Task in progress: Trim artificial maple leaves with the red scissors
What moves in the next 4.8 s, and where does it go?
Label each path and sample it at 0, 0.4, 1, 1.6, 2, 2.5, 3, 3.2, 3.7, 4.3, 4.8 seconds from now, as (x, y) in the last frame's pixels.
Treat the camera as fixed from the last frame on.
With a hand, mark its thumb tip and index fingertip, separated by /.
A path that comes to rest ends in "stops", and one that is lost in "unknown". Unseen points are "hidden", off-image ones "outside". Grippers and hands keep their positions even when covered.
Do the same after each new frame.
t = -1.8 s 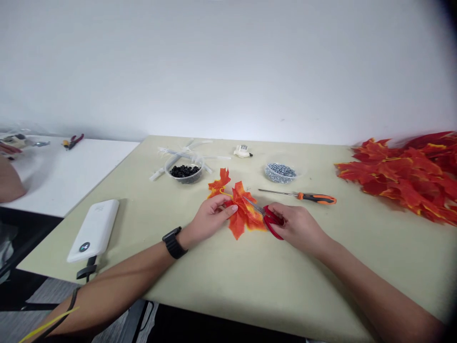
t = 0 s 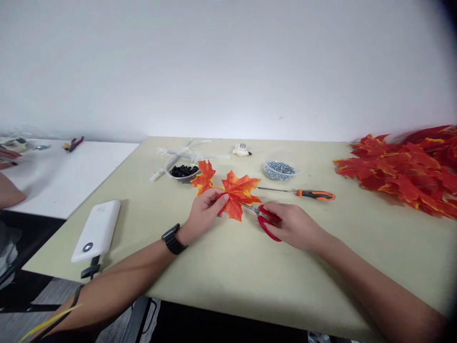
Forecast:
orange artificial maple leaf sprig: (233, 192) (232, 192) (233, 188) (229, 187) (226, 188) (225, 192) (226, 192) (226, 193) (225, 190) stops
left hand: (230, 194)/(227, 201) (228, 192)/(226, 197) (228, 193)/(228, 195) (234, 200)/(230, 202) (230, 196)/(224, 205) (234, 201)/(224, 211) (234, 200)/(225, 212) (234, 200)/(225, 213) (233, 197)/(223, 217) (231, 194)/(225, 203) (230, 194)/(222, 204)
right hand: (264, 221)/(267, 221) (265, 222)/(267, 222) (266, 219)/(267, 221) (260, 217)/(265, 208) (258, 222)/(262, 210) (259, 222)/(262, 216) (257, 224)/(261, 220) (258, 224)/(262, 221) (260, 223)/(261, 222) (258, 222)/(260, 221) (256, 226)/(265, 223)

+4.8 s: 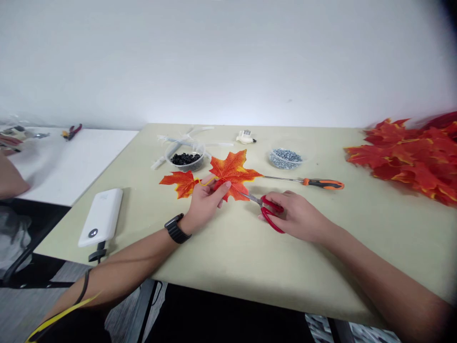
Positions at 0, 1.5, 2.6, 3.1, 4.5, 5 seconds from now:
orange artificial maple leaf sprig: (226, 176) (228, 177) (227, 176) (227, 184) (227, 192) (226, 187)
left hand: (234, 181)/(226, 192) (234, 184)/(219, 197) (240, 192)/(232, 197) (241, 193)/(233, 200) (237, 192)/(212, 209) (231, 190)/(216, 210)
right hand: (260, 215)/(269, 212) (261, 211)/(272, 211) (267, 209)/(267, 210) (267, 209)/(266, 205) (273, 198)/(268, 195) (272, 198)/(269, 195)

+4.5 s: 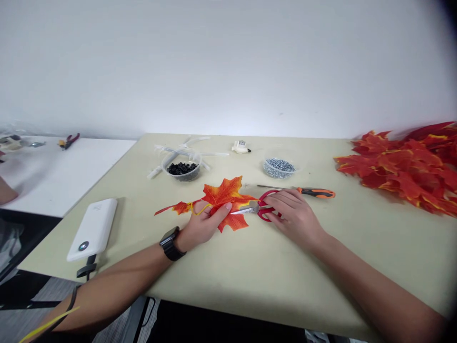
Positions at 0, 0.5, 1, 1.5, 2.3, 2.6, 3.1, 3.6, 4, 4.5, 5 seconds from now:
orange artificial maple leaf sprig: (222, 202) (221, 197) (217, 194) (205, 181) (211, 186) (213, 187) (222, 196) (224, 198) (222, 190) stops
red-handled scissors: (261, 207) (261, 207) (262, 205) (264, 202) (261, 213) (259, 215) stops
left hand: (231, 202)/(207, 219) (226, 200)/(211, 220) (223, 196)/(202, 215) (215, 182)/(211, 208) (223, 187)/(218, 209) (225, 190)/(219, 211) (230, 197)/(223, 218) (231, 199)/(224, 220) (225, 194)/(223, 221) (225, 193)/(221, 220) (228, 192)/(221, 216)
right hand: (267, 208)/(262, 204) (266, 208)/(263, 204) (269, 206)/(264, 201) (267, 208)/(266, 199) (256, 226)/(261, 213) (256, 229)/(260, 217) (254, 228)/(263, 222) (253, 229)/(260, 223) (254, 228)/(266, 228) (256, 225)/(279, 229) (258, 223)/(277, 227)

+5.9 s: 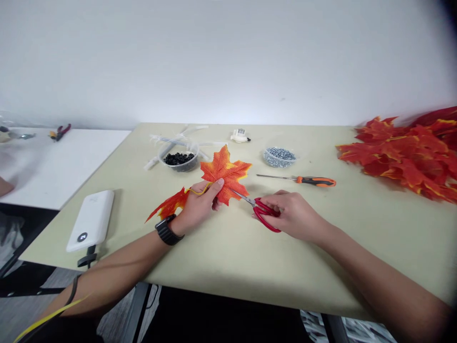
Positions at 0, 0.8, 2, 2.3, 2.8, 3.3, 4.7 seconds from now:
orange artificial maple leaf sprig: (221, 176) (200, 159) (220, 179) (225, 186) (225, 184) (224, 181) (223, 176)
left hand: (224, 179)/(218, 203) (204, 162)/(204, 184) (221, 183)/(213, 208) (226, 189)/(217, 213) (225, 188)/(214, 209) (225, 184)/(218, 208) (223, 181)/(218, 204)
right hand: (257, 213)/(272, 218) (263, 207)/(268, 212) (254, 221)/(266, 216) (254, 220)/(269, 217) (254, 219)/(272, 219) (259, 215)/(274, 218) (258, 212)/(262, 213)

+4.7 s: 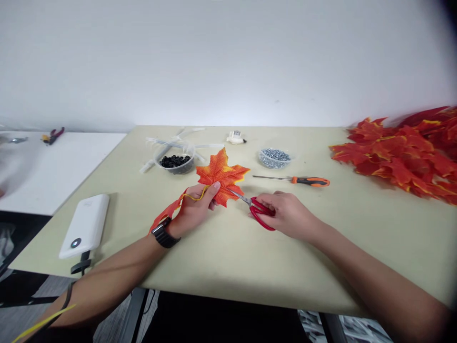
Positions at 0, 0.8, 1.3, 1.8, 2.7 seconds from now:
orange artificial maple leaf sprig: (219, 178) (197, 163) (210, 173) (213, 175) (206, 168)
left hand: (219, 183)/(215, 206) (202, 167)/(202, 190) (211, 177)/(210, 204) (215, 180)/(212, 205) (206, 172)/(207, 196)

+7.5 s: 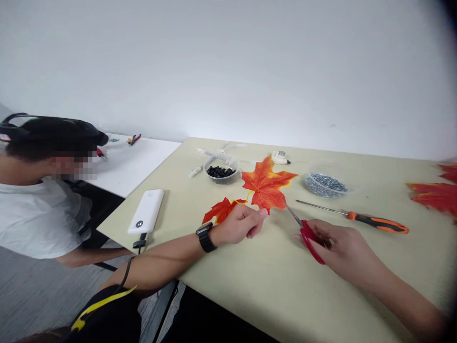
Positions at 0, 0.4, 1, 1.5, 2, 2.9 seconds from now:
orange artificial maple leaf sprig: (264, 187) (267, 204) (264, 205) (264, 213) (263, 216) (261, 218)
left hand: (267, 209)/(251, 237) (282, 236)/(285, 236) (278, 215)/(278, 208) (278, 221)/(279, 216) (274, 217)/(278, 213) (277, 223)/(280, 219)
right hand: (298, 239)/(311, 243) (297, 241)/(312, 249) (302, 238)/(302, 237) (306, 229)/(304, 223) stops

